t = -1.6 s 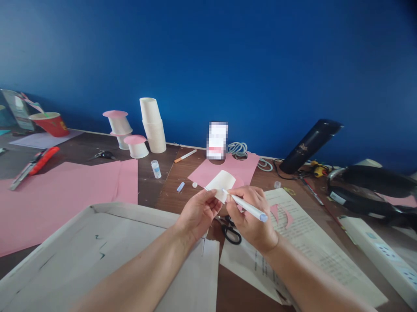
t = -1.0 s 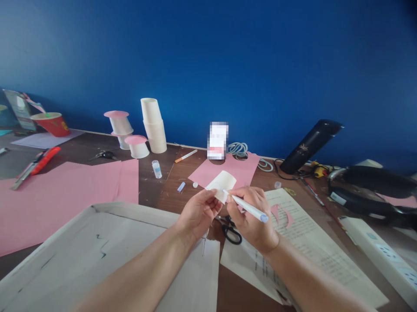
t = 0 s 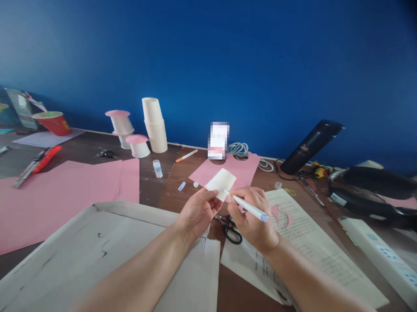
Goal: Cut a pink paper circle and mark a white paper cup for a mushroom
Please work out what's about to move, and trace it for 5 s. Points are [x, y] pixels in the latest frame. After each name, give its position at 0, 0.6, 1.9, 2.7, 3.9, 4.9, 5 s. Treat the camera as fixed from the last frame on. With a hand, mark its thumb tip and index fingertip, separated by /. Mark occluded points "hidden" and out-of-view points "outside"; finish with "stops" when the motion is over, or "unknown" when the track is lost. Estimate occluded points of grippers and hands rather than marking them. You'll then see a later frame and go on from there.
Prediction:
white marker with pale blue end: [248, 206] [247, 206] [246, 208] [242, 213] [251, 187] [264, 186] [268, 194]
left hand: [217, 191]/[217, 184] [219, 193]/[217, 190] [221, 192]/[220, 186] [221, 192]/[220, 186] [216, 189]/[216, 184] [223, 195]/[224, 196] [223, 195]/[223, 196]
right hand: [232, 199]/[231, 197] [231, 199]/[230, 196] [230, 201]/[229, 199] [226, 203]/[225, 203] [246, 177]/[234, 172] [258, 178]/[250, 169] [255, 184]/[247, 174]

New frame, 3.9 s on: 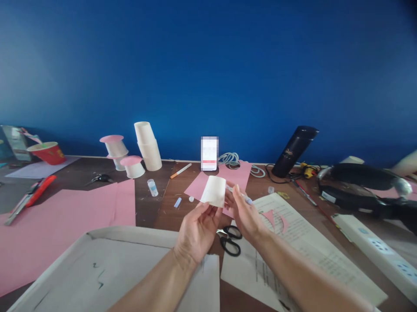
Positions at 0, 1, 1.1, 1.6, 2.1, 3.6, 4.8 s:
white marker with pale blue end: [242, 196] [252, 194] [256, 201] [245, 212] [245, 212] [247, 212] [248, 211]
left hand: [209, 202]/[209, 197] [217, 207]/[217, 208] [217, 207]/[216, 208] [219, 205]/[221, 206] [221, 206]/[225, 206] [221, 205]/[222, 209] [217, 206]/[217, 207]
right hand: [236, 187]/[225, 183] [245, 187]/[239, 179] [243, 194]/[235, 185] [229, 206]/[229, 204] [229, 206]/[228, 205] [231, 204]/[231, 205] [231, 204]/[232, 204]

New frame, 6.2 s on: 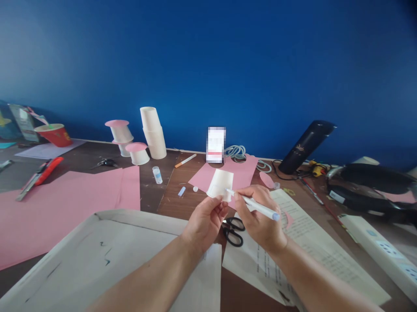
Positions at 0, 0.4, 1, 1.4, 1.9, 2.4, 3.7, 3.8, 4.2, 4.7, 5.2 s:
white paper cup: [221, 185] [221, 185] [219, 183] [233, 188] [235, 187] [225, 171] [223, 174] stops
white marker with pale blue end: [255, 205] [254, 207] [255, 188] [257, 191] [257, 189] [256, 191] [249, 194] stops
left hand: [221, 196]/[221, 197] [221, 196]/[221, 197] [220, 196]/[219, 197] [236, 208]/[236, 202] [227, 201]/[230, 199] [219, 185]/[220, 184] stops
right hand: [238, 197]/[239, 197] [236, 198]/[237, 199] [245, 181]/[243, 173] [242, 179]/[234, 182] [246, 178]/[236, 179] [251, 183]/[249, 170] [238, 191]/[236, 186] stops

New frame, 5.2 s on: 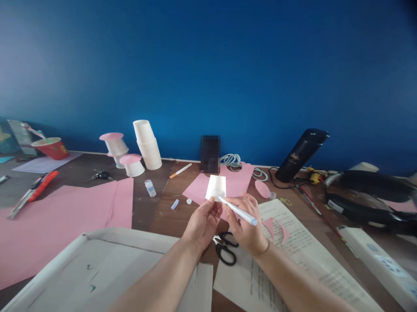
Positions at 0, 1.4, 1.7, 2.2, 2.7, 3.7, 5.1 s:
white marker with pale blue end: [238, 211] [216, 166] [216, 164] [228, 151] [241, 215] [237, 210] [235, 212]
right hand: [228, 208]/[225, 202] [217, 169]/[209, 164] [215, 168]/[209, 162] [224, 152]/[222, 145] [232, 208]/[227, 194] [227, 207]/[224, 201] [224, 208]/[222, 203]

